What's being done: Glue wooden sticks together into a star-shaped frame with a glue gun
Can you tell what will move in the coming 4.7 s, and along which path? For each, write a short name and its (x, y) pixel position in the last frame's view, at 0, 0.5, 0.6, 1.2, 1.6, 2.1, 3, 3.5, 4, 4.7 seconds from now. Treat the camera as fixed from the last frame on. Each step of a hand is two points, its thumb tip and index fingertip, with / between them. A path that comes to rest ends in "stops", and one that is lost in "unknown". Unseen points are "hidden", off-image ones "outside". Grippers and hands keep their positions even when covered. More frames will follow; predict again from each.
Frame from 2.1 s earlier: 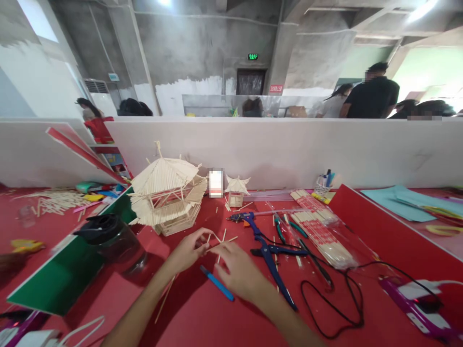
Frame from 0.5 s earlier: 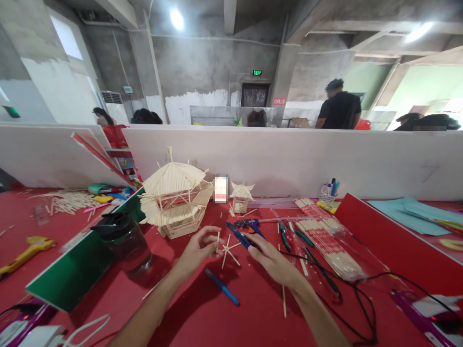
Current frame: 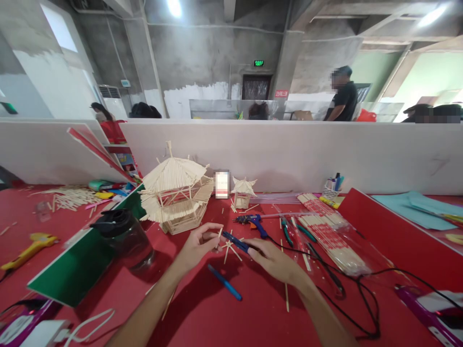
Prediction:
blue-handled cutter: (240, 245) (237, 248) (237, 248) (236, 246) (236, 245) (235, 246) (232, 248) stops
short wooden stick: (220, 235) (223, 240) (224, 240) (222, 240) (222, 241) (222, 240) (220, 243) stops
left hand: (223, 238)/(223, 229) (227, 244)/(227, 234) (227, 244)/(227, 235) (227, 244)/(226, 235) (227, 244)/(226, 234) (227, 244)/(225, 234) (218, 248)/(226, 243) (214, 249)/(225, 245) stops
right hand: (248, 249)/(239, 243) (243, 251)/(234, 253) (243, 251)/(234, 253) (242, 250)/(229, 246) (241, 250)/(230, 246) (241, 251)/(230, 246) (237, 250)/(240, 257) (234, 250)/(237, 256) stops

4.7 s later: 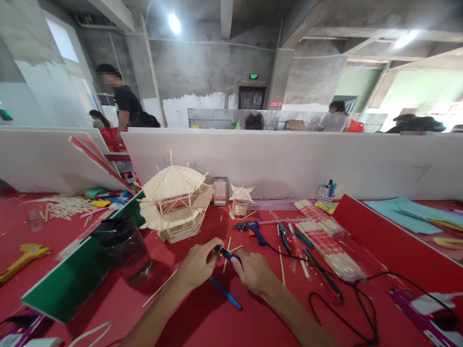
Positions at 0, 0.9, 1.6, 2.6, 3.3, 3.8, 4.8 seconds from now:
blue-handled cutter: (230, 256) (232, 258) (231, 259) (266, 271) stops
left hand: (214, 256)/(226, 251) (223, 256)/(220, 252) (214, 261)/(214, 255) (194, 249)/(195, 250) (194, 249)/(197, 254) (196, 249)/(198, 255) (215, 242)/(217, 244)
right hand: (234, 256)/(237, 261) (232, 259)/(237, 260) (229, 262)/(235, 257) (268, 273)/(270, 264) (215, 213)/(215, 208) (216, 211)/(216, 207) (247, 239)/(245, 242)

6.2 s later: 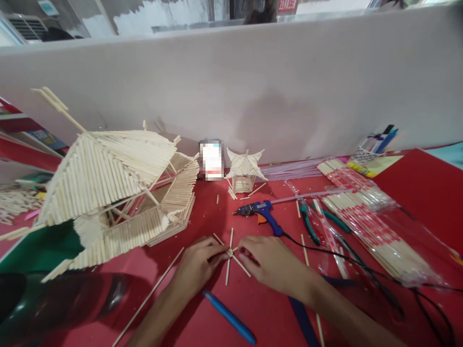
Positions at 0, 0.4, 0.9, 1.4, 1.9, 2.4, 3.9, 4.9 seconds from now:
blue hot glue gun: (261, 210) (261, 210) (261, 210) (261, 210) (261, 210) (261, 211) (248, 228) (247, 232)
left hand: (227, 255)/(234, 250) (227, 253)/(233, 249) (228, 250)/(231, 249) (228, 250)/(231, 248) (221, 245)/(225, 244) (214, 247)/(221, 245) (220, 280)/(222, 278) (220, 282)/(222, 280)
right hand: (241, 253)/(241, 256) (242, 266)/(240, 260) (243, 258)/(241, 257) (243, 255)/(242, 256) (271, 216)/(285, 224) (270, 219)/(276, 226) (238, 237)/(248, 241) (236, 236)/(255, 246)

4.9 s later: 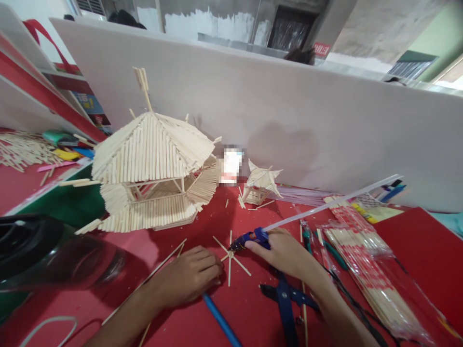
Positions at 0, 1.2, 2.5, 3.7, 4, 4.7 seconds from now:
blue hot glue gun: (255, 239) (254, 247) (256, 247) (263, 251) (271, 239) (261, 228)
short wooden stick: hidden hidden hidden hidden (217, 250) (229, 251)
left hand: (222, 280)/(223, 280) (223, 279)/(221, 279) (222, 279)/(220, 279) (213, 250)/(218, 246) (214, 252)/(219, 251) (226, 253)/(231, 252)
right hand: (246, 240)/(261, 255) (243, 252)/(257, 261) (249, 252)/(252, 253) (259, 256)/(258, 263) (271, 252)/(272, 252) (267, 241)/(268, 242)

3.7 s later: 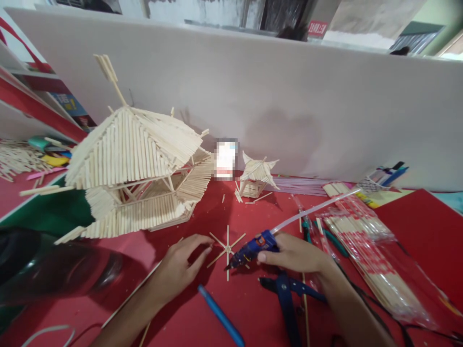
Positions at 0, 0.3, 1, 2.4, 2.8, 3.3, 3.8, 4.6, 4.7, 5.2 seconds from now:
blue hot glue gun: (259, 246) (268, 233) (258, 221) stops
short wooden stick: hidden (213, 248) (226, 247) stops
left hand: (208, 248)/(214, 244) (210, 250)/(215, 248) (223, 249)/(228, 248) (224, 249)/(225, 251) stops
right hand: (255, 252)/(255, 258) (268, 245)/(269, 246) (264, 234)/(266, 235) (235, 251)/(232, 244) stops

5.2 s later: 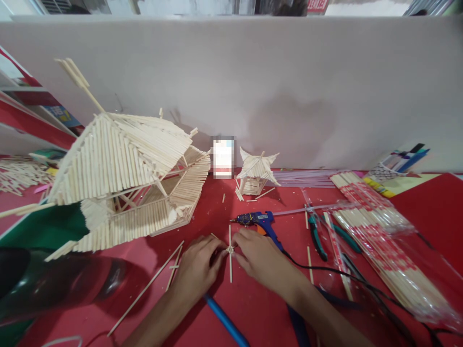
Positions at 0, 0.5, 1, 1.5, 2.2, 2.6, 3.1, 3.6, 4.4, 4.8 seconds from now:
short wooden stick: (174, 267) (174, 267) (174, 267) (174, 267) (179, 265) (182, 264) (226, 239) (230, 243) stops
left hand: (224, 251)/(226, 253) (225, 250)/(227, 253) (225, 250)/(227, 252) (223, 248)/(227, 249) (187, 260)/(192, 257) (181, 260)/(183, 261) (220, 241)/(225, 241) (215, 250)/(223, 249) (222, 254)/(227, 249) (223, 254)/(226, 250)
right hand: (235, 251)/(234, 249) (236, 251)/(234, 249) (235, 252)/(233, 250) (235, 251)/(233, 248) (237, 248)/(237, 245) (246, 239)/(244, 241) (234, 240)/(230, 242) (245, 241)/(236, 243) stops

